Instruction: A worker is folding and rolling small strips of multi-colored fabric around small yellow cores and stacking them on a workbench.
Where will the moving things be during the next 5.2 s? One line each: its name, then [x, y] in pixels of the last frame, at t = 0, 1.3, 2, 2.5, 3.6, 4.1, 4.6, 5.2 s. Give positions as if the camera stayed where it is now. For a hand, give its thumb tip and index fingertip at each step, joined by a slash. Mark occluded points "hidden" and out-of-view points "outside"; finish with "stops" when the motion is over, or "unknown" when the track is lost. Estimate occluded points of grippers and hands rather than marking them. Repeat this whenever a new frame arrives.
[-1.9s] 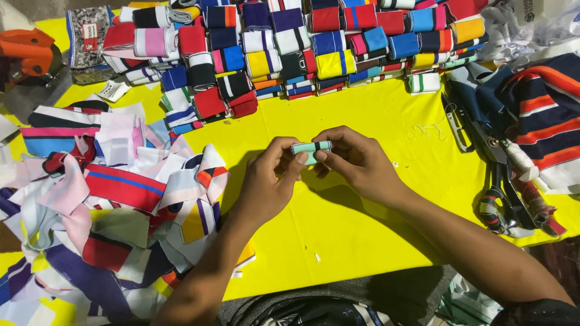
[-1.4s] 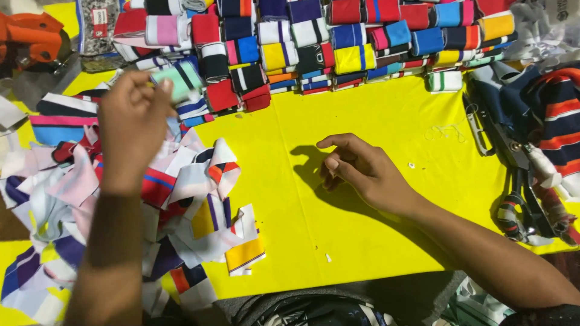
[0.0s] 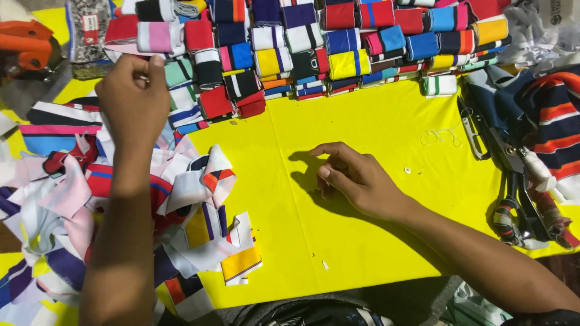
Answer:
navy, orange and white fabric strip: [215, 177] [345, 150] [337, 165] [335, 169] [326, 173] [327, 175] [329, 176] [327, 161]
left hand: [158, 60]/[157, 81] [339, 179]/[316, 186] [319, 175]/[335, 168] [341, 184]/[322, 198] [317, 155]/[318, 150] [322, 161]/[327, 152] [325, 159]/[327, 153] [342, 170]/[341, 147]
right hand: [321, 171]/[308, 158] [399, 113]/[396, 114] [356, 144]/[351, 145] [353, 136]/[350, 129] [335, 157]/[331, 145] [336, 161]/[330, 150] [336, 163]/[328, 153] [348, 143]/[349, 135]

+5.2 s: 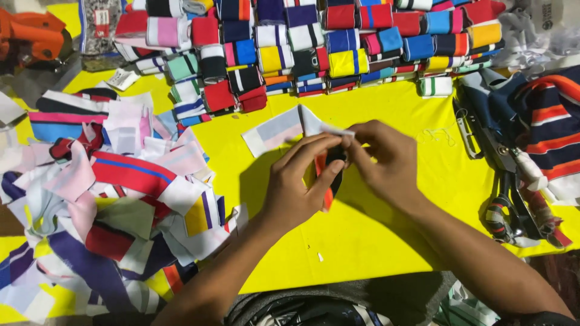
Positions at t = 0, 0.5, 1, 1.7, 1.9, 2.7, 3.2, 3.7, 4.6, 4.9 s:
left hand: [340, 161]/[340, 139] [318, 151]/[313, 139] [313, 152]/[320, 144] [324, 155]/[324, 148] [324, 159]/[326, 150] [325, 156]/[326, 150] [319, 156]/[325, 147] [315, 159]/[325, 146] [323, 159]/[324, 152] [327, 163]/[317, 132]
right hand: [347, 137]/[348, 130] [344, 162]/[327, 138] [340, 155]/[334, 149] [338, 153]/[331, 142] [338, 152]/[332, 143] [336, 155]/[330, 146] [340, 155]/[336, 145] [347, 152]/[339, 145] [337, 161]/[333, 128] [337, 159]/[333, 148]

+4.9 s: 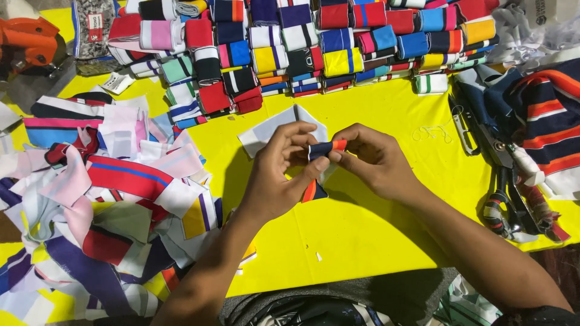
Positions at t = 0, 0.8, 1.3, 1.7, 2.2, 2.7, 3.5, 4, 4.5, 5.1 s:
left hand: [323, 162]/[313, 131] [313, 157]/[312, 146] [299, 154]/[314, 144] [319, 155]/[325, 134] [315, 153]/[316, 147] [311, 155]/[316, 148] [319, 156]/[316, 148] [317, 155]/[313, 146] [318, 155]/[314, 144] [304, 152]/[309, 145]
right hand: [334, 158]/[329, 147] [337, 153]/[332, 142] [344, 149]/[332, 143] [332, 155]/[323, 138] [332, 157]/[323, 147] [338, 152]/[329, 141] [333, 156]/[321, 142] [338, 153]/[330, 142] [336, 153]/[327, 143] [347, 150]/[332, 146]

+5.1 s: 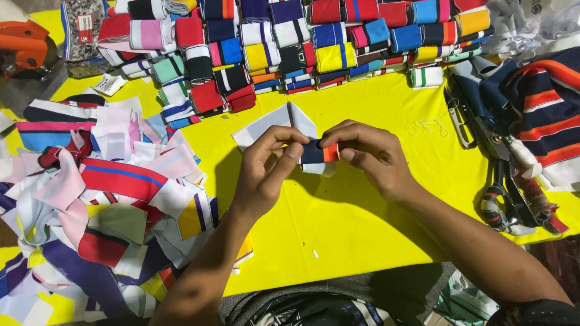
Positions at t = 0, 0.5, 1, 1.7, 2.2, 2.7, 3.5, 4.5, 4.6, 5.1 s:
navy, orange and white fabric strip: [318, 151] [315, 148] [319, 146] [320, 153] [319, 146] [319, 143] [323, 141] [323, 140] [324, 140] [328, 143]
left hand: [296, 150]/[302, 143] [313, 155]/[315, 144] [312, 154]/[312, 144] [290, 146]/[307, 144] [308, 155]/[305, 141] [310, 155]/[311, 145] [306, 153]/[315, 146] [309, 154]/[306, 143] [310, 155]/[306, 142] [309, 158]/[311, 147]
right hand: [340, 147]/[325, 144] [326, 152]/[325, 135] [327, 151]/[319, 140] [345, 152]/[328, 144] [327, 152]/[317, 144] [327, 152]/[321, 140] stops

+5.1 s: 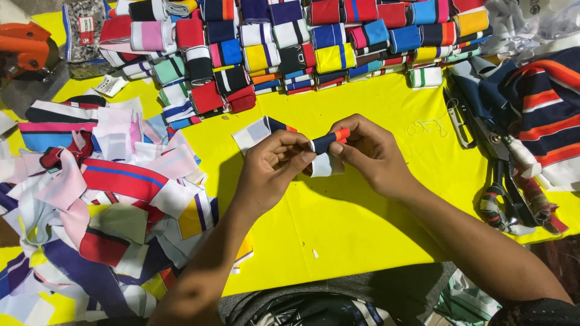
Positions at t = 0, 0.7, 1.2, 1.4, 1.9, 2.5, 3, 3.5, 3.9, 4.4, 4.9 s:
navy, orange and white fabric strip: [327, 143] [322, 141] [317, 147] [317, 144] [316, 145] [312, 153] [320, 144] [380, 89] [374, 94] [330, 137] [315, 151]
left hand: [309, 157]/[310, 147] [306, 151]/[302, 140] [310, 153]/[305, 142] [310, 153]/[304, 142] [313, 154]/[306, 143] [311, 162]/[307, 140] [313, 156]/[309, 141] [321, 182]/[329, 214] [325, 162]/[306, 189] [322, 167]/[307, 143] [300, 154]/[301, 140]
right hand: [330, 149]/[325, 138] [334, 142]/[324, 132] [327, 158]/[321, 126] [328, 152]/[321, 138] [326, 153]/[318, 141] [335, 151]/[319, 147] [327, 152]/[320, 140] [393, 91]/[396, 79] [381, 99]/[382, 84] [336, 138]/[333, 126] [327, 156]/[318, 145]

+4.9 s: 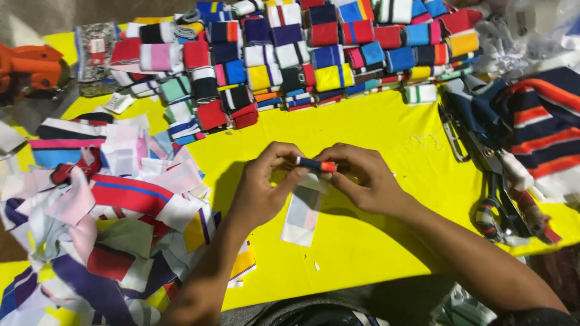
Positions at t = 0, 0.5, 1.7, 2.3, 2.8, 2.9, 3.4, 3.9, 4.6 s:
left hand: [300, 169]/[301, 156] [307, 174]/[304, 149] [304, 165]/[305, 158] [297, 170]/[313, 168] [309, 169]/[303, 162] stops
right hand: [326, 171]/[317, 161] [328, 170]/[314, 161] [322, 176]/[316, 160] [326, 172]/[316, 160] [323, 166]/[312, 160] [323, 163]/[310, 159] [324, 170]/[314, 160] [336, 161]/[319, 153] [319, 167]/[303, 146]

